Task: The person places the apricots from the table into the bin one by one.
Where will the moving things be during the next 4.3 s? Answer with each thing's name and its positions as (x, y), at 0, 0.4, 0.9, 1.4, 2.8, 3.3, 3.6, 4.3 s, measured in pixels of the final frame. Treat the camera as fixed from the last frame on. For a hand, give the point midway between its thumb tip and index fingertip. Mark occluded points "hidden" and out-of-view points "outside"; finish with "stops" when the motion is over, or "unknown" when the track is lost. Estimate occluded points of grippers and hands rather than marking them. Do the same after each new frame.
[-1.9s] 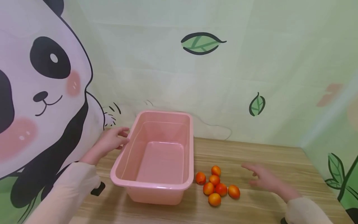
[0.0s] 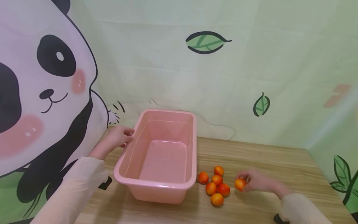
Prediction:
orange-red apricot: (241, 185) (237, 175) (222, 155) (202, 145) (168, 168) (167, 170) (161, 181) hidden
right hand: (232, 180) (228, 170) (216, 151) (196, 142) (164, 164) (163, 167) (163, 166) (184, 141)

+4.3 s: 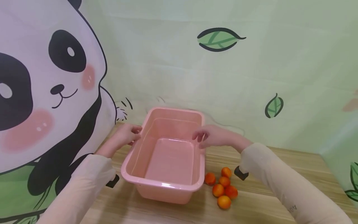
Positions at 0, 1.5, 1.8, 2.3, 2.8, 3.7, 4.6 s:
orange-red apricot: (227, 172) (227, 172) (227, 173) (230, 175) (234, 178) (234, 167) (222, 144)
right hand: (192, 141) (217, 160) (217, 162) (222, 168) (227, 173) (228, 162) (216, 142)

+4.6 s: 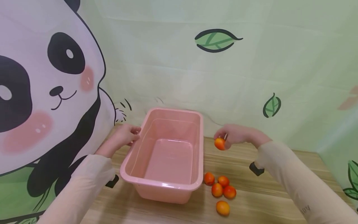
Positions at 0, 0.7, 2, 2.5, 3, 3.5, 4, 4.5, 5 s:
orange-red apricot: (220, 144) (200, 137) (162, 146) (159, 157) (159, 162) (179, 178) stops
right hand: (214, 142) (197, 135) (162, 144) (158, 155) (157, 160) (156, 156) (166, 142) (189, 137) (210, 148)

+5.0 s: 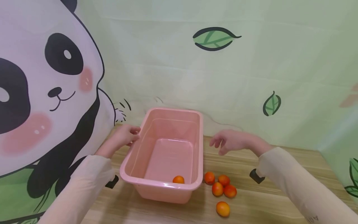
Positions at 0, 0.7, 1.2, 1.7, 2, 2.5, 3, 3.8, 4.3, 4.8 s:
orange-red apricot: (209, 178) (209, 178) (209, 178) (209, 178) (209, 178) (209, 174) (213, 162) (212, 143) (195, 141) (173, 144)
right hand: (209, 148) (212, 165) (206, 170) (202, 173) (203, 174) (204, 171) (208, 159) (207, 142) (193, 139) (175, 144)

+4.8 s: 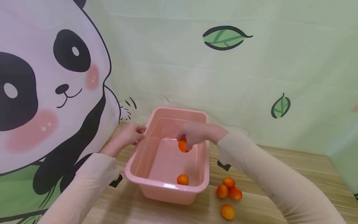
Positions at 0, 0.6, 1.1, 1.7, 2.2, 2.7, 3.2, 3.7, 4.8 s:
orange-red apricot: (184, 146) (169, 149) (164, 155) (169, 162) (174, 170) stops
right hand: (182, 145) (168, 146) (161, 153) unknown

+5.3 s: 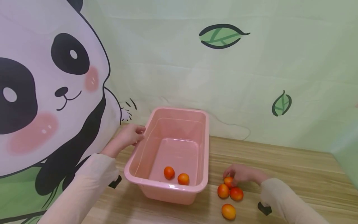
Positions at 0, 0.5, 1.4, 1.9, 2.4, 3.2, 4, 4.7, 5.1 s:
orange-red apricot: (229, 182) (230, 177) (223, 145) (203, 135) (185, 133) hidden (159, 167) (160, 175) (160, 175)
right hand: (222, 177) (222, 172) (216, 142) (198, 133) (180, 132) unknown

